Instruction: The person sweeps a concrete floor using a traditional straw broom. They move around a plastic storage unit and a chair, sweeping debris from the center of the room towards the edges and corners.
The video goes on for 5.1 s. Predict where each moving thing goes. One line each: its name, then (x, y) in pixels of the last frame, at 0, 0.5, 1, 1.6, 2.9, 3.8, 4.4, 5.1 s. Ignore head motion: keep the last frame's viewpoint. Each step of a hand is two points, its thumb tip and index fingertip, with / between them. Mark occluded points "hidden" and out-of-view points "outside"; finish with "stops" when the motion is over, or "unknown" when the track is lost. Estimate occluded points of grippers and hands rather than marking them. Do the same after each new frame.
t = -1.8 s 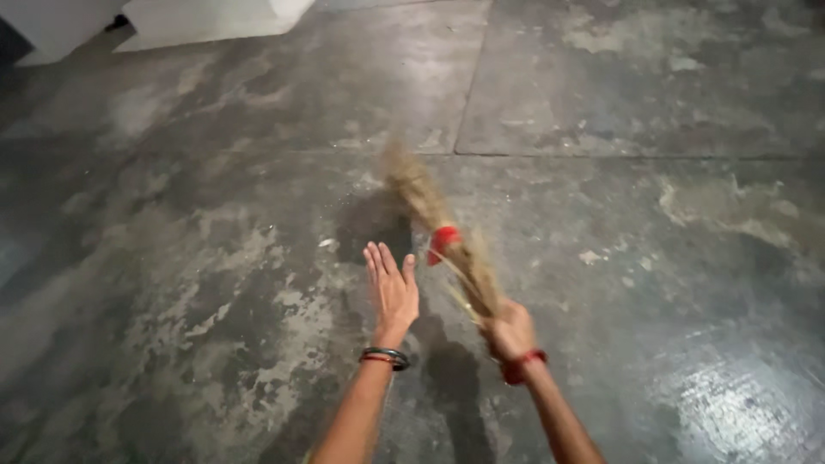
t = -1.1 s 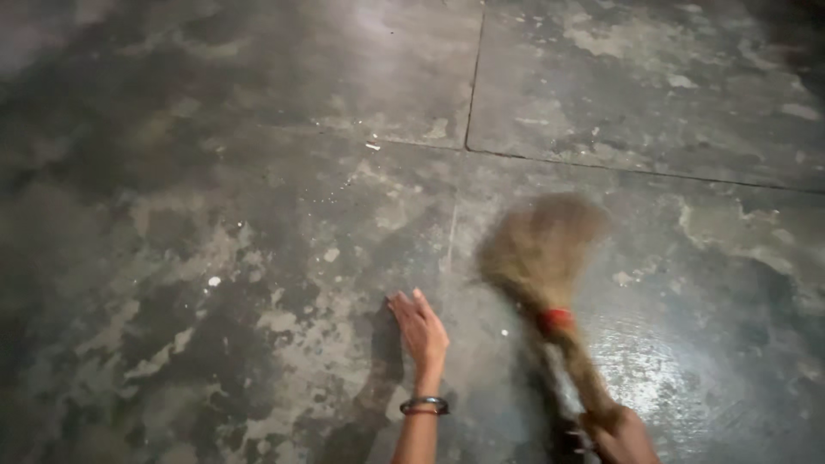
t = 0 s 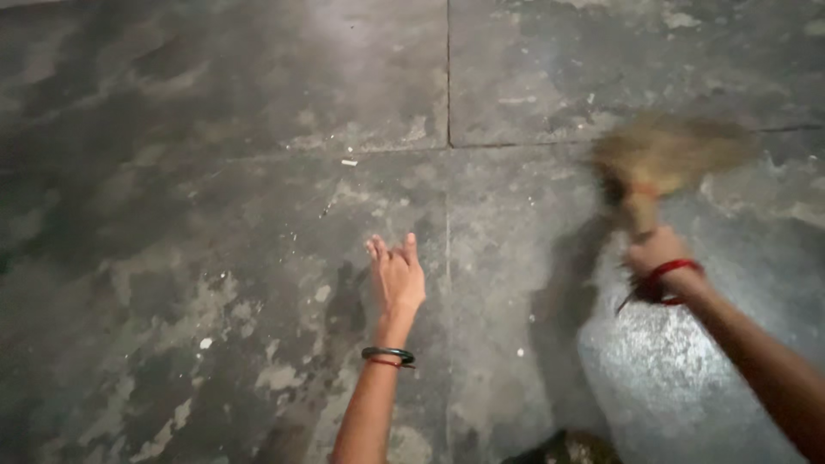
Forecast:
straw broom with red band: (641, 191) (445, 180) (474, 192) (512, 127) (384, 195) (542, 104) (656, 148) (677, 142)
left hand: (412, 238)/(401, 245) (442, 195)/(402, 171) (529, 218)/(453, 199) (514, 139)/(507, 117) (394, 202)/(373, 190) (565, 141)/(527, 106) (448, 187)/(433, 195) (412, 188)/(408, 195)
right hand: (633, 250)/(645, 250) (512, 267)/(504, 260) (507, 278)/(512, 260) (640, 276)/(665, 229) (566, 164)/(551, 152) (521, 115)/(522, 121) (645, 157)/(647, 149) (673, 158)/(681, 156)

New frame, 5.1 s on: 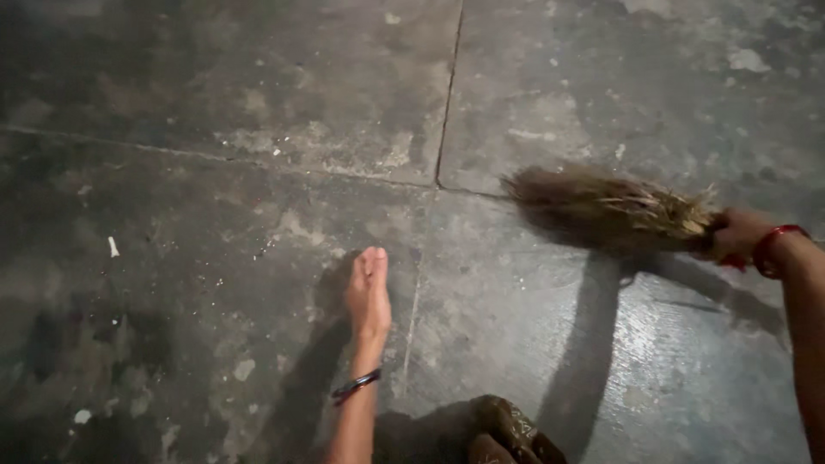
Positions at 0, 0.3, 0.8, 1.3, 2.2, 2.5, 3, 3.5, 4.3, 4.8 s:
straw broom with red band: (703, 229) (544, 197) (730, 237) (460, 207) (513, 222) (412, 246) (480, 253) (546, 185) (518, 142) (332, 197)
left hand: (377, 253)/(373, 249) (382, 255)/(377, 252) (383, 245)/(383, 243) (374, 252)/(377, 253) (375, 255)/(384, 247) (284, 292)/(301, 263) (318, 268)/(321, 260) (276, 282)/(285, 270) (266, 300)/(283, 284) (269, 302)/(284, 284)
right hand: (693, 247)/(702, 245) (530, 206)/(531, 192) (712, 247)/(712, 246) (455, 220)/(449, 197) (502, 234)/(500, 204) (409, 257)/(397, 209) (565, 321)/(559, 245) (569, 260)/(585, 232) (546, 235)/(541, 226) (389, 249)/(393, 243)

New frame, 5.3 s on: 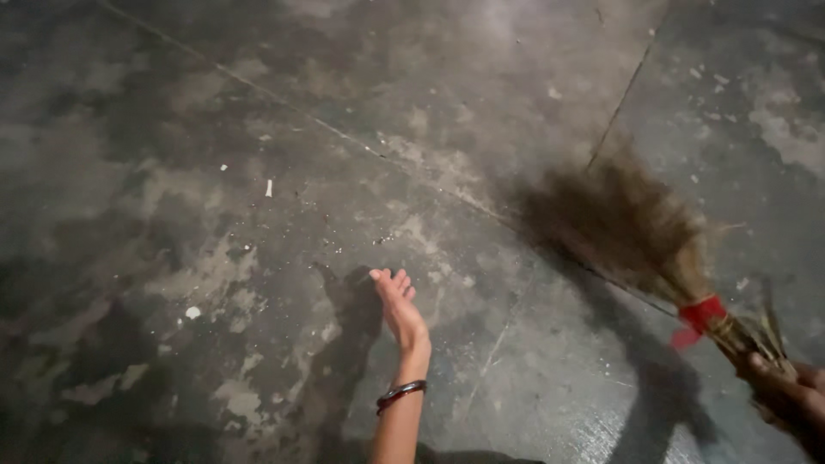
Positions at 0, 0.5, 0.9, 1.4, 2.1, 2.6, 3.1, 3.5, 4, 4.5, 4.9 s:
straw broom with red band: (701, 313) (449, 212) (616, 265) (496, 216) (703, 309) (379, 292) (569, 280) (370, 231) (704, 266) (389, 168) (510, 177)
left hand: (374, 279)/(385, 271) (372, 282)/(384, 274) (367, 281)/(382, 273) (389, 284)/(402, 276) (403, 284)/(424, 272) (323, 318)/(327, 309) (313, 322)/(334, 299) (294, 309)/(320, 273) (386, 211)/(389, 200) (441, 173)/(422, 156) (540, 164)/(513, 138)
right hand: (748, 351)/(752, 374) (491, 242)/(501, 227) (669, 310)/(675, 313) (538, 241)/(550, 234) (709, 388)/(715, 399) (430, 339)/(441, 360) (564, 339)/(572, 361) (409, 283)/(416, 296) (658, 281)/(672, 290) (433, 237)/(424, 221) (531, 255)/(529, 238)

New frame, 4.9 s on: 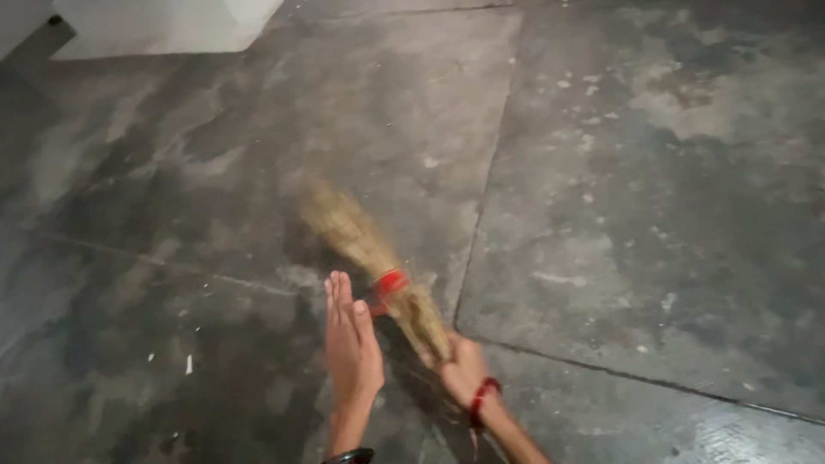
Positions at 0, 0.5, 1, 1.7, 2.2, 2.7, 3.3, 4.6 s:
straw broom with red band: (391, 284) outside (501, 241) (392, 221) (422, 320) (458, 183) (469, 128) (401, 141)
left hand: (358, 304)/(342, 276) (553, 249)/(535, 228) (489, 234)/(480, 219) (410, 234)/(402, 234) (423, 337)/(414, 331) (473, 191)/(467, 208) (479, 138)/(485, 168) (413, 141)/(421, 155)
right hand: (433, 357)/(434, 333) (788, 387)/(807, 399) (520, 322)/(524, 326) (420, 308)/(432, 255) (514, 225)/(526, 202) (581, 229)/(595, 212) (580, 240)/(587, 220) (448, 230)/(463, 204)

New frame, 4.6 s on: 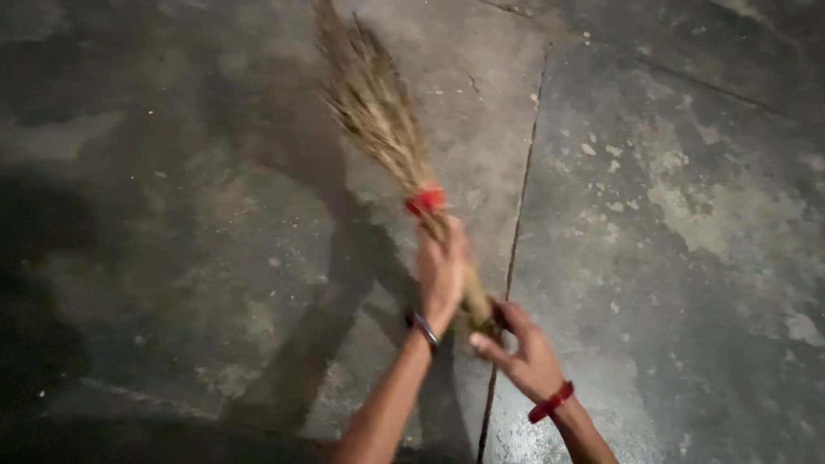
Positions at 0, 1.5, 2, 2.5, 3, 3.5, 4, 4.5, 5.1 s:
straw broom with red band: (425, 201) (581, 167) (560, 154) (545, 215) (563, 114) (595, 143) (564, 71) (464, 87) (649, 127)
left hand: (458, 220)/(448, 225) (433, 186)/(395, 187) (448, 190)/(415, 184) (467, 165)/(452, 164) (441, 157)/(432, 156) (422, 145)/(401, 145) (461, 149)/(439, 107) (418, 163)/(387, 123) (438, 144)/(395, 136)
right hand: (478, 343)/(494, 303) (541, 227)/(553, 229) (570, 237)/(570, 238) (554, 309)/(558, 299) (556, 182)/(557, 179) (559, 199)/(576, 191) (580, 150)/(581, 157) (475, 156)/(483, 142) (621, 193)/(623, 196)

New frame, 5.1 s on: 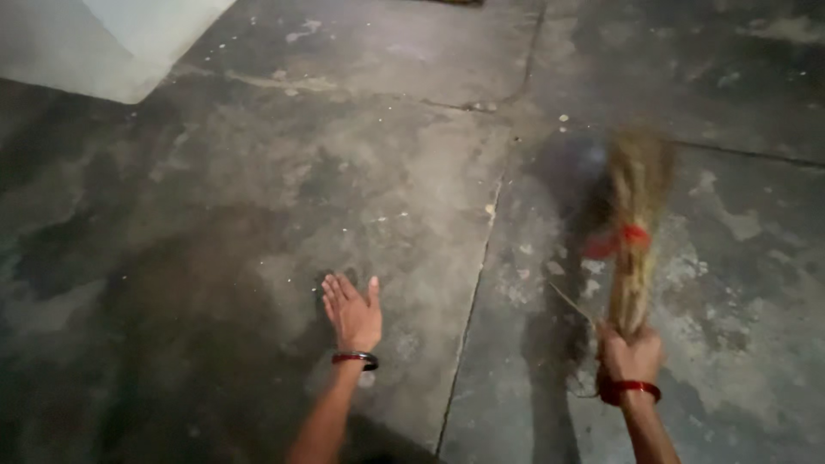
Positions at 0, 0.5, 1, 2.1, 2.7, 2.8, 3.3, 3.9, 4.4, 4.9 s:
straw broom with red band: (632, 237) (386, 251) (625, 198) (550, 119) (350, 175) (401, 126) (376, 103) (404, 140) (382, 159) (636, 113)
left hand: (374, 280)/(335, 273) (336, 221)/(311, 222) (369, 221)/(359, 220) (400, 210)/(375, 196) (321, 161)/(276, 153) (319, 161)/(272, 151) (306, 204)/(271, 208) (342, 149)/(297, 136) (391, 107)/(352, 98) (546, 64)/(514, 46)
right hand: (602, 323)/(611, 322) (442, 324)/(441, 312) (600, 264)/(617, 255) (550, 171)/(554, 177) (421, 218)/(417, 218) (466, 187)/(465, 194) (403, 152)/(411, 149) (455, 210)/(454, 185) (407, 222)/(400, 222) (612, 192)/(617, 202)

